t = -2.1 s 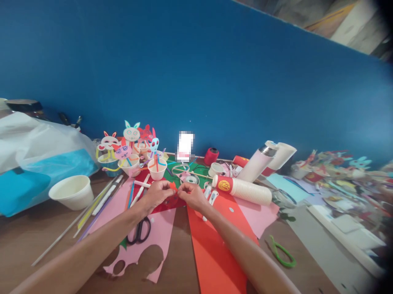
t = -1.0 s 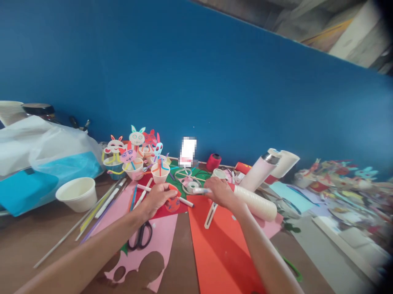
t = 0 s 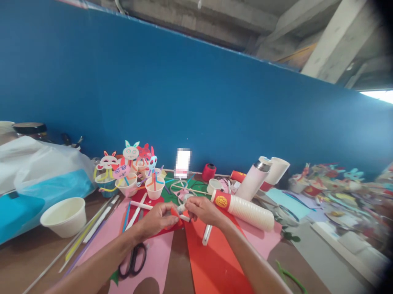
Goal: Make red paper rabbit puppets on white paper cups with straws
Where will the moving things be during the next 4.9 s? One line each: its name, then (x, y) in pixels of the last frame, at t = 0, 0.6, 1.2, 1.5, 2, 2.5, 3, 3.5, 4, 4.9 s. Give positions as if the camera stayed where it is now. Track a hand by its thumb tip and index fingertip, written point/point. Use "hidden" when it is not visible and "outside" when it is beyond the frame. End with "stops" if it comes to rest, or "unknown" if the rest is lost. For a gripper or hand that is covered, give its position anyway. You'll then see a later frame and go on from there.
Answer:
red paper rabbit ear: (174, 212) (173, 203) (172, 201) (169, 200) stops
white glue stick: (183, 208) (171, 199) (173, 195) (170, 202) (170, 204) (170, 204) (170, 204) (169, 206) (167, 199) (189, 183)
left hand: (181, 219)/(178, 222) (172, 201)/(171, 201) (176, 203)/(177, 202) (175, 201)/(176, 199) (174, 200)/(176, 198) (173, 201)/(174, 200) (173, 203)/(175, 201) (173, 202)/(175, 200) (173, 201)/(175, 199) (168, 198)/(167, 200)
right hand: (186, 203)/(187, 214) (198, 206)/(196, 205) (173, 210)/(175, 212) (173, 212)/(175, 215) (171, 209)/(175, 214) (173, 208)/(172, 216) (178, 203)/(173, 220) (179, 203)/(173, 220) (173, 209)/(172, 213) (196, 187)/(194, 188)

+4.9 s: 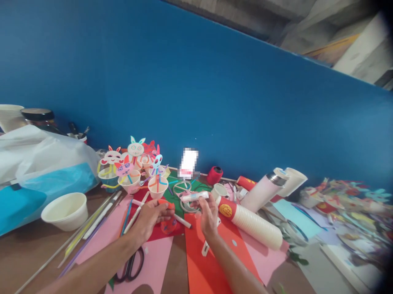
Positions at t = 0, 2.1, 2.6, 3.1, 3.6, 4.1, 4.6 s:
white glue stick: (195, 197) (184, 214) (186, 210) stops
left hand: (170, 204)/(169, 205) (175, 208)/(174, 212) stops
right hand: (202, 196)/(199, 197) (181, 216)/(178, 210) (183, 214)/(182, 207) (181, 217)/(179, 211) (184, 213)/(182, 207) stops

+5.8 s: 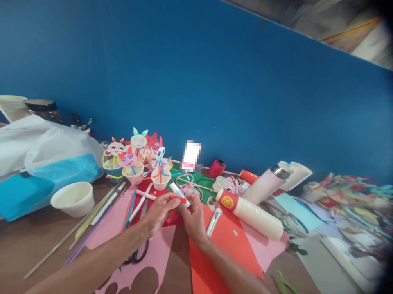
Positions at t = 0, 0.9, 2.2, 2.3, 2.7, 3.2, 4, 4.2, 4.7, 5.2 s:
red paper rabbit ear: (179, 199) (178, 196) (175, 195) (176, 195) (177, 196) (177, 196) (177, 196) (177, 197) (170, 191) (171, 189)
white glue stick: (179, 194) (175, 193) (174, 192) (175, 193) (174, 191) (175, 191) (176, 192) (177, 193) (205, 186) (205, 191)
left hand: (180, 202)/(184, 198) (177, 195)/(180, 192) (177, 196)/(180, 194) (176, 195)/(178, 195) (176, 196)/(180, 195) (176, 196)/(180, 195) (177, 196)/(181, 196) (178, 196)/(181, 197) (175, 194)/(175, 196) (174, 194)/(175, 197)
right hand: (181, 204)/(184, 199) (177, 205)/(180, 207) (181, 201)/(174, 211) (177, 204)/(177, 208) (181, 201)/(175, 211) (181, 201)/(173, 212) (179, 204)/(183, 206) (180, 204)/(184, 205) (207, 190)/(211, 194) (205, 192)/(210, 195)

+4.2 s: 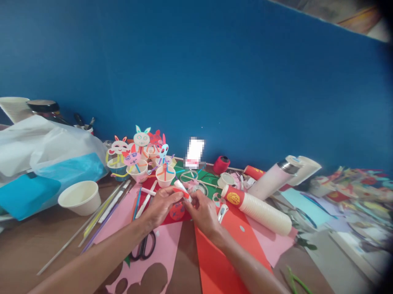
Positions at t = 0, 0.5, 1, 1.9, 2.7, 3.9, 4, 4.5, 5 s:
red paper rabbit face: (177, 211) (177, 211) (177, 211) (177, 212) (178, 213) (184, 204) stops
red paper rabbit ear: (183, 194) (176, 189) (176, 186) (189, 194) (189, 193) (192, 190) stops
white glue stick: (182, 190) (210, 183) (210, 188) stops
left hand: (184, 193)/(187, 194) (180, 191)/(181, 193) (179, 191)/(180, 194) (178, 196)/(180, 199) (179, 207)/(175, 207) (187, 199)/(187, 195) stops
right hand: (185, 201)/(190, 202) (212, 187)/(217, 191) (211, 188)/(215, 192) (191, 195)/(192, 201) stops

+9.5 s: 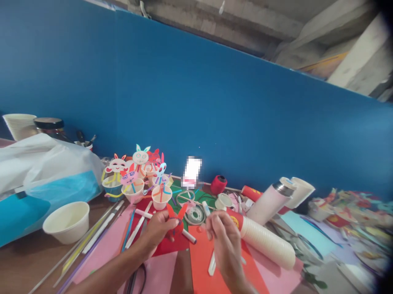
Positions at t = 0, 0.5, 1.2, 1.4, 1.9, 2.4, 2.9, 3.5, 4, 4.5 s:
red paper rabbit face: (176, 226) (178, 230) (180, 234) (179, 232) (176, 228) (175, 223) (175, 227) (178, 231) (180, 229) (183, 225)
red paper rabbit ear: (183, 212) (184, 216) (186, 220) (185, 218) (184, 215) (181, 211) (182, 213) (185, 218) (189, 214) (191, 212)

